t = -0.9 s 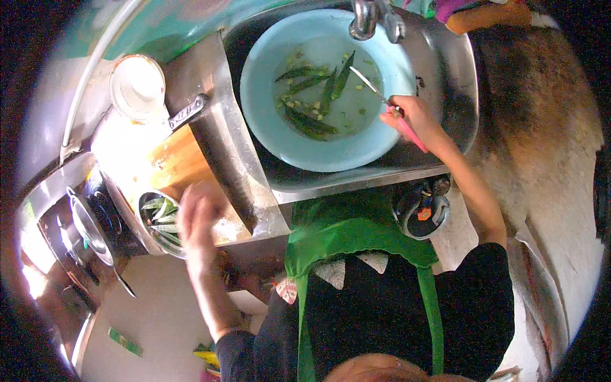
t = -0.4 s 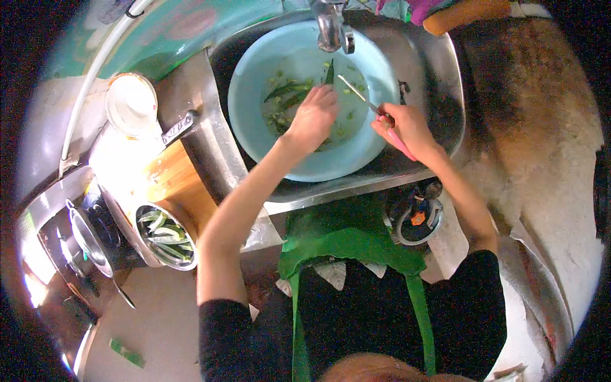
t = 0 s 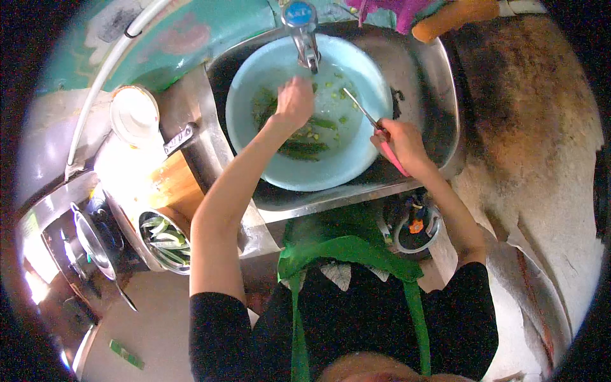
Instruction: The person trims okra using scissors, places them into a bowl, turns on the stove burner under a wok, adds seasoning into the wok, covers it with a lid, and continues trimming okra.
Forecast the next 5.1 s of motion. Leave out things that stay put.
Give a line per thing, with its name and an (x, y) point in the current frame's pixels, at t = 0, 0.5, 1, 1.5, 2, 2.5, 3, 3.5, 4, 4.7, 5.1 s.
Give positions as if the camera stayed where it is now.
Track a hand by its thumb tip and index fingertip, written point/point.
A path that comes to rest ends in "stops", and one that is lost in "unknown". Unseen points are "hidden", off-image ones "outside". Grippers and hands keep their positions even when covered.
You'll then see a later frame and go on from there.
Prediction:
pink-handled scissors: (376, 126) (312, 130) (307, 141) (332, 126) (309, 142) (341, 124) (369, 130) (362, 127) (368, 124) (316, 135) (330, 140)
green okra pod: (302, 108) (271, 142) (272, 151) (277, 146) (278, 147) (283, 133) (225, 196) (180, 256) stops
green okra pod: hidden hidden hidden hidden hidden hidden (281, 121) (281, 121) (289, 107) (254, 156) (268, 159)
left hand: (309, 94)/(307, 85) (272, 129)/(282, 124) (274, 138)/(283, 139) (276, 138)/(285, 126) (283, 143)/(276, 134) (292, 140)/(287, 133) (207, 185)/(208, 165) (266, 143)/(266, 140) (302, 105)/(299, 97) (282, 133)/(285, 126) (287, 133)/(293, 129)
right hand: (376, 137)/(382, 132) (330, 135)/(323, 125) (324, 146)/(326, 141) (334, 138)/(343, 134) (323, 151)/(326, 137) (339, 134)/(348, 135) (367, 143)/(376, 141) (363, 139)/(371, 140) (371, 135)/(374, 133) (332, 143)/(331, 134) (329, 148)/(344, 143)

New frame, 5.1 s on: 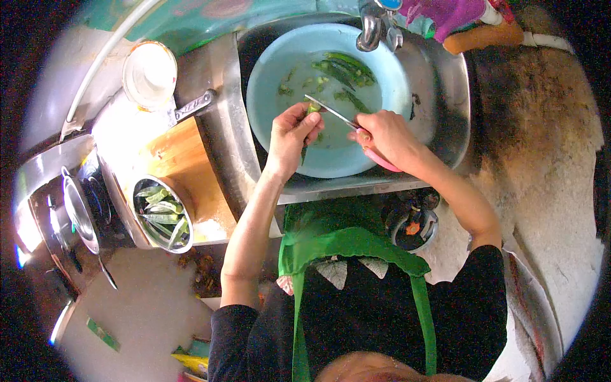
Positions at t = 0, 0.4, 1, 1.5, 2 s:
pink-handled scissors: (355, 127) (352, 120) (346, 130) (372, 115) (379, 112)
green okra pod: (308, 129) (311, 132) (302, 121) (267, 141) (233, 163)
left hand: (316, 113)/(321, 110) (312, 120)/(317, 111) (316, 123)/(309, 116) (318, 105)/(317, 103) (287, 128)/(283, 127)
right hand: (353, 134)/(368, 131) (364, 130)/(363, 120) (357, 135)/(361, 129) (367, 125)/(380, 124) (379, 124)/(381, 119)

